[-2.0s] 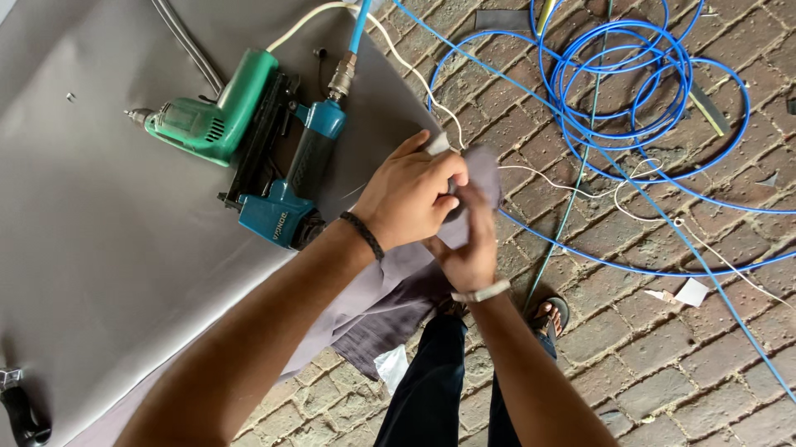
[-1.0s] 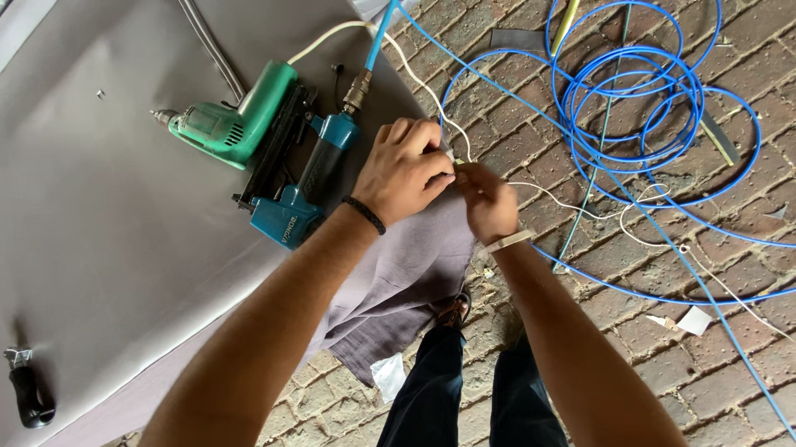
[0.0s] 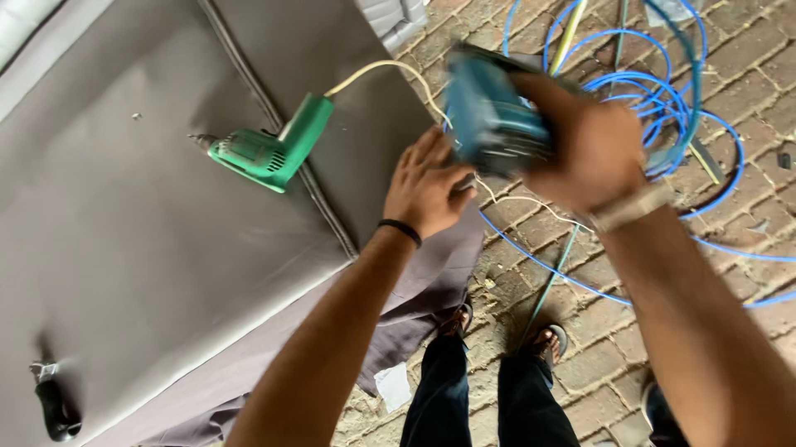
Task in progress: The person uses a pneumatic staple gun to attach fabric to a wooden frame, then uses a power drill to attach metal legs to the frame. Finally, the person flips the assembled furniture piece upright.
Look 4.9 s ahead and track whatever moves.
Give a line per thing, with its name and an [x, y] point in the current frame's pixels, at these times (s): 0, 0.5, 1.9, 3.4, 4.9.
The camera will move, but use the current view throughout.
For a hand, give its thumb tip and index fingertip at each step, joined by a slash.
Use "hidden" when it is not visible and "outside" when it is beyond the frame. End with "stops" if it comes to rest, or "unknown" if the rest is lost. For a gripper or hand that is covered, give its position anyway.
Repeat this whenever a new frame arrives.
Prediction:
blue pneumatic staple gun: [504, 109] [498, 244] [488, 267] [518, 233] [521, 242]
grey-purple upholstery fabric: [398, 304] [418, 293] [408, 298] [349, 250] [374, 253]
left hand: [469, 194]/[476, 169] [468, 193]/[478, 166] [426, 157]/[443, 142] [478, 264]/[441, 267] [484, 243]/[479, 244]
right hand: [514, 162]/[506, 112] [492, 257]/[499, 248] [468, 274]/[470, 260] [528, 238]/[520, 221] [493, 241]/[504, 232]

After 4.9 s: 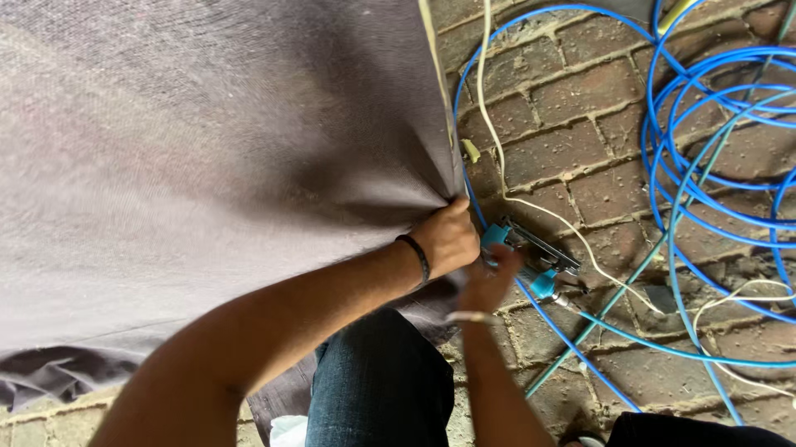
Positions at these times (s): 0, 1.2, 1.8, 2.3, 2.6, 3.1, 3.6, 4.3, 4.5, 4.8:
blue pneumatic staple gun: [520, 252] [520, 252] [520, 252] [520, 252] [520, 252] [490, 249] [414, 251] [400, 238] [390, 236] [383, 254]
grey-purple upholstery fabric: [224, 180] [207, 160] [190, 153] [203, 163] [218, 156] [220, 152] [228, 153] [217, 153] [184, 136] [77, 55]
left hand: [456, 249]/[446, 249] [441, 174]/[428, 170] [457, 177]/[452, 174] [421, 210]/[447, 184] [430, 210]/[455, 182] [434, 214]/[457, 183] [439, 220]/[452, 192] [420, 242]/[439, 220] [403, 207]/[422, 188] [402, 20]/outside
right hand: [476, 259]/[500, 250] [447, 233]/[451, 220] [458, 213]/[466, 212] [460, 209]/[466, 207] [518, 290]/[542, 266] [515, 277]/[540, 255] [478, 260]/[491, 222] [472, 255]/[481, 212] [469, 257]/[479, 213] [485, 251]/[491, 192]

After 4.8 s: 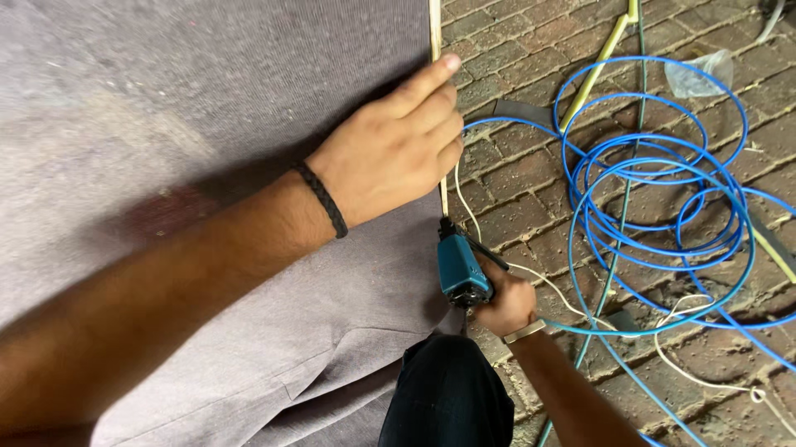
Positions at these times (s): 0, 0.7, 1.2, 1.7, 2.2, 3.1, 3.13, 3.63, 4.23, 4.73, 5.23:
blue pneumatic staple gun: [463, 267] [511, 241] [509, 231] [468, 305] [375, 234] [351, 134] [349, 130] [358, 102] [401, 362] [434, 324] [437, 314]
grey-purple upholstery fabric: [230, 186] [229, 314] [247, 294] [211, 285] [196, 288] [181, 281] [176, 280] [107, 260] [107, 260] [203, 254] [213, 235]
left hand: [436, 153]/[439, 131] [462, 127]/[454, 125] [417, 88]/[441, 26] [424, 69]/[420, 68] [457, 53]/[444, 58] outside outside outside [417, 188]/[420, 182] [429, 224]/[441, 213] [447, 204]/[437, 204]
right hand: [481, 299]/[477, 252] [475, 256]/[471, 215] [475, 246]/[472, 200] [477, 286]/[466, 205] [466, 241]/[469, 182] [459, 188]/[467, 115] [459, 186]/[469, 117] [463, 182]/[478, 93] [479, 331]/[477, 263] [440, 319]/[451, 264] [435, 313]/[450, 265]

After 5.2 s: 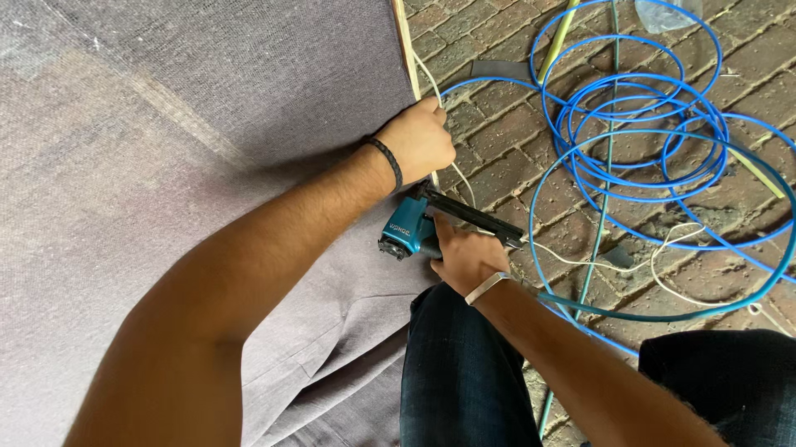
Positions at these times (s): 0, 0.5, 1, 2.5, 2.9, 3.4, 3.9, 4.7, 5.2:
blue pneumatic staple gun: [425, 223] [423, 217] [414, 201] [634, 155] outside hidden hidden hidden hidden
grey-purple upholstery fabric: [205, 199] [196, 196] [186, 185] [327, 249] stops
left hand: [432, 156]/[422, 157] [436, 149]/[426, 151] [427, 106]/[414, 110] [444, 124]/[431, 131] outside unknown
right hand: [434, 264]/[442, 216] [430, 257]/[443, 214] [426, 247]/[441, 194] [605, 184]/[608, 176] outside unknown

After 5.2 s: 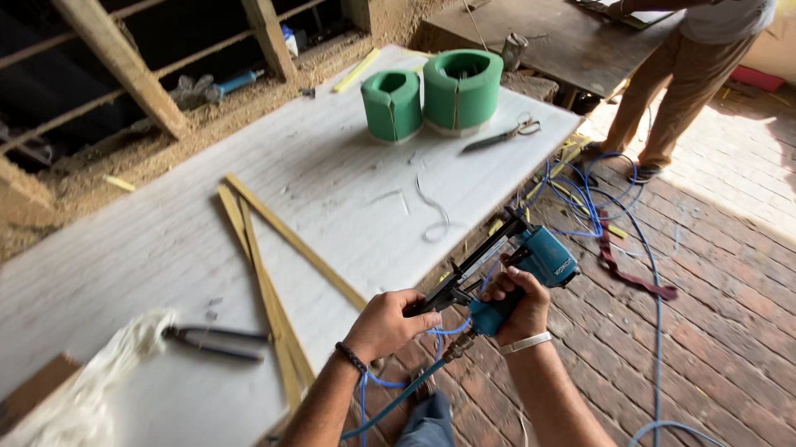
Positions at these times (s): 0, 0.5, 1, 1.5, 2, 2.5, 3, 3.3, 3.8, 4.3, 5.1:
blue pneumatic staple gun: [512, 271] [527, 136] [520, 103] [505, 92] [487, 99] [449, 128] [432, 273] [404, 403] outside hidden hidden
silver strip of staples: hidden hidden hidden [444, 72] [436, 53] [429, 121] [441, 301] hidden hidden hidden hidden
left hand: [439, 319]/[428, 314] [437, 149]/[435, 155] [467, 86]/[464, 77] [448, 70]/[442, 59] [426, 46]/[421, 36] [418, 125]/[412, 122] [443, 310]/[429, 308] outside outside unknown
right hand: [513, 270]/[504, 259] [527, 137]/[519, 133] [522, 103]/[511, 104] [510, 93]/[497, 96] [491, 99]/[478, 104] [452, 129]/[439, 134] [430, 277]/[412, 287] [395, 396]/[377, 412] outside unknown

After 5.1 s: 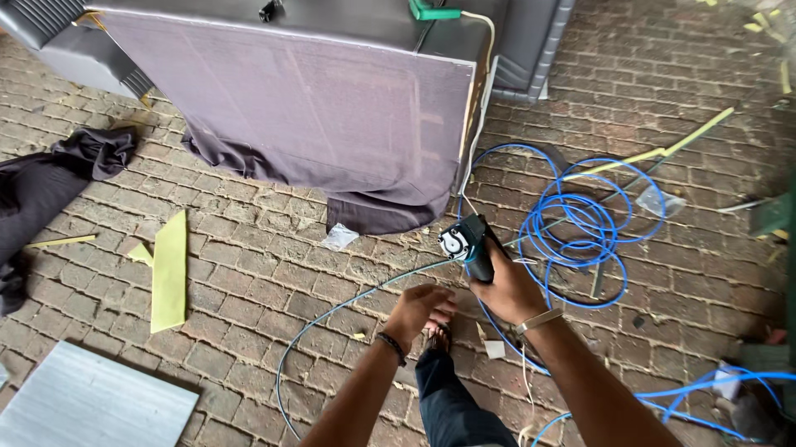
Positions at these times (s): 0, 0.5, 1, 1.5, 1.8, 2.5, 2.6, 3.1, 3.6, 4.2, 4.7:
blue pneumatic staple gun: [473, 246] [439, 165] [439, 151] [448, 154] [450, 147] [448, 157] [450, 157] [453, 153] [447, 190] [454, 185] [447, 181]
left hand: [442, 292]/[451, 295] [402, 159]/[407, 167] [415, 119]/[419, 118] [443, 115]/[452, 96] [442, 115]/[451, 97] [444, 116]/[453, 97] [444, 116]/[453, 97] [444, 116]/[452, 97] [440, 120]/[448, 102] [430, 134]/[443, 123] [425, 139]/[435, 133]
right hand: [470, 281]/[484, 235] [433, 189]/[449, 158] [432, 168]/[445, 145] [442, 169]/[455, 148] [443, 161]/[459, 148] [441, 172]/[457, 158] [442, 172]/[457, 160] [448, 169]/[461, 156] [446, 201]/[456, 187] [449, 196]/[460, 179] [445, 195]/[452, 175]

